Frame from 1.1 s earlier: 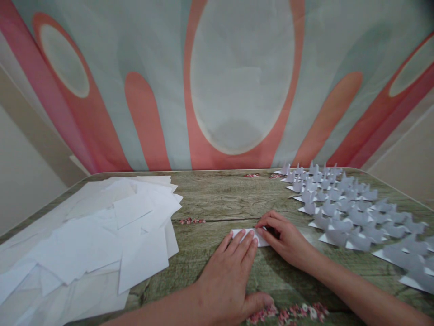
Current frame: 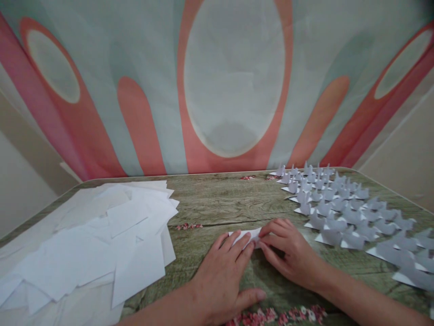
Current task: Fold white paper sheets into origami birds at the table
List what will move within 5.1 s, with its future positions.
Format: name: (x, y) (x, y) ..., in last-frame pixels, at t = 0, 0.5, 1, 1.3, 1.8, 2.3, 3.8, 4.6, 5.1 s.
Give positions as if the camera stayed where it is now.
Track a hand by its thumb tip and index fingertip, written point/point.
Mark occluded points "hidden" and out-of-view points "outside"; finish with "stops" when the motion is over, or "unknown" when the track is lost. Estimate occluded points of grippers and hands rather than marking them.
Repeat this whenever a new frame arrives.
left hand: (268, 297)/(259, 244) (265, 294)/(255, 242) (269, 298)/(247, 243) (268, 298)/(247, 243) (263, 293)/(250, 246) (261, 291)/(246, 246) (241, 253)/(243, 227) (236, 234)/(240, 233) (232, 228)/(237, 227)
right hand: (264, 244)/(258, 247) (262, 253)/(249, 250) (260, 259)/(250, 253) (261, 262)/(251, 251) (273, 258)/(269, 256) (263, 260)/(253, 245) (259, 247)/(251, 233) (263, 241)/(255, 226) (261, 247)/(263, 225)

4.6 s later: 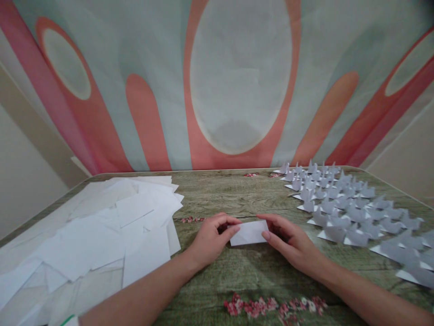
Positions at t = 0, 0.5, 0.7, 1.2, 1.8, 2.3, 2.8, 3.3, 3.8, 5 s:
left hand: (239, 227)/(243, 226) (236, 222)/(240, 220) (236, 222)/(240, 221) (243, 239)/(245, 229) (235, 245)/(240, 244) (241, 257)/(248, 246) (244, 243)/(242, 250) (242, 236)/(240, 241) (275, 297)/(266, 250) unknown
right hand: (265, 235)/(258, 220) (263, 239)/(265, 219) (264, 241)/(262, 222) (261, 253)/(248, 231) (272, 237)/(251, 220) (266, 240)/(253, 239) (262, 237)/(259, 240) (264, 230)/(264, 237) (261, 230)/(262, 237) (260, 232)/(254, 229)

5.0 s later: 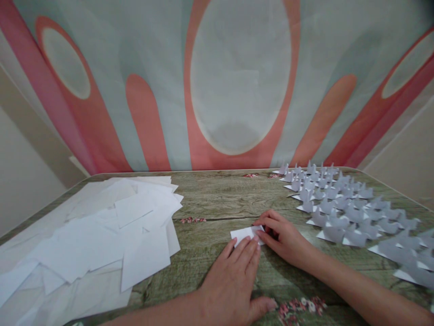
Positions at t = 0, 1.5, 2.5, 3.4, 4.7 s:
right hand: (260, 233)/(254, 230) (261, 242)/(257, 233) (264, 258)/(249, 249) (275, 255)/(267, 251) (278, 258)/(266, 252)

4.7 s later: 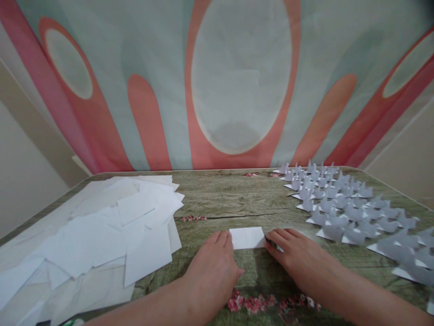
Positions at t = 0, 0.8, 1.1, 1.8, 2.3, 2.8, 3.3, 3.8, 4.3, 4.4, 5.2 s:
folded white paper: (247, 238) (247, 239) (253, 225) (243, 226) stops
left hand: (241, 271)/(233, 252) (243, 251)/(233, 249) (237, 236)/(238, 219) (238, 229)/(238, 212) (238, 227)/(237, 212) (236, 226)/(239, 212) (237, 224)/(240, 212) (237, 224)/(240, 212) (239, 230)/(242, 217) stops
right hand: (277, 256)/(266, 249) (253, 247)/(245, 229) (250, 229)/(251, 232) (248, 222)/(244, 237) (255, 220)/(251, 209) (255, 224)/(249, 214) (253, 226)/(249, 213) (253, 226)/(248, 214) (252, 226)/(249, 222) stops

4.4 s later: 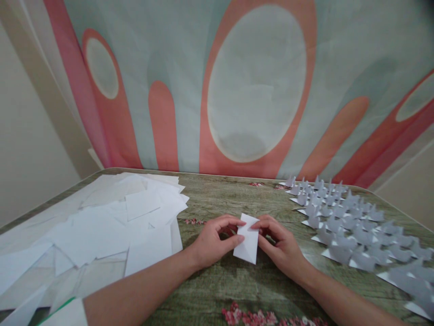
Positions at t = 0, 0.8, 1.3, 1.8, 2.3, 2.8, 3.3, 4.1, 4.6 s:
folded white paper: (247, 239) (247, 236) (249, 243) (248, 244) (247, 243) (245, 244) (244, 241) (242, 235) (243, 229)
left hand: (244, 239)/(247, 227) (244, 239)/(246, 226) (246, 245)/(251, 232) (248, 245)/(249, 233) (246, 242)/(246, 230) (245, 241)/(246, 234) (245, 242)/(247, 232) (242, 230)/(246, 224) (240, 227)/(244, 218)

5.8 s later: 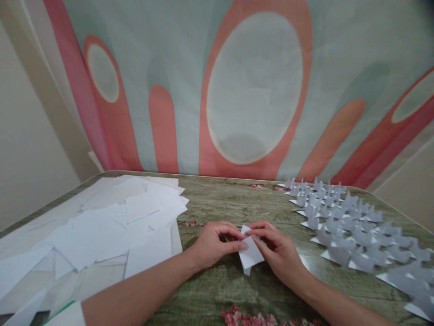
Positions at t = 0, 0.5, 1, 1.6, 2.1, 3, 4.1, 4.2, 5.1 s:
folded white paper: (250, 251) (247, 246) (245, 246) (247, 247) (248, 252) (244, 257) (246, 247) (247, 247) (249, 240)
left hand: (247, 248)/(246, 241) (245, 240)/(242, 238) (245, 239)/(240, 237) (245, 241)/(245, 229) (245, 241)/(248, 236) (244, 239)/(248, 240) (248, 242)/(243, 238) (249, 244)/(243, 238) (245, 240)/(242, 229)
right hand: (252, 239)/(246, 238) (254, 237)/(252, 236) (254, 235)/(255, 242) (253, 233)/(255, 239) (249, 237)/(253, 242) (249, 240)/(252, 246) (253, 234)/(251, 238) (254, 234)/(251, 237) (257, 233)/(253, 233)

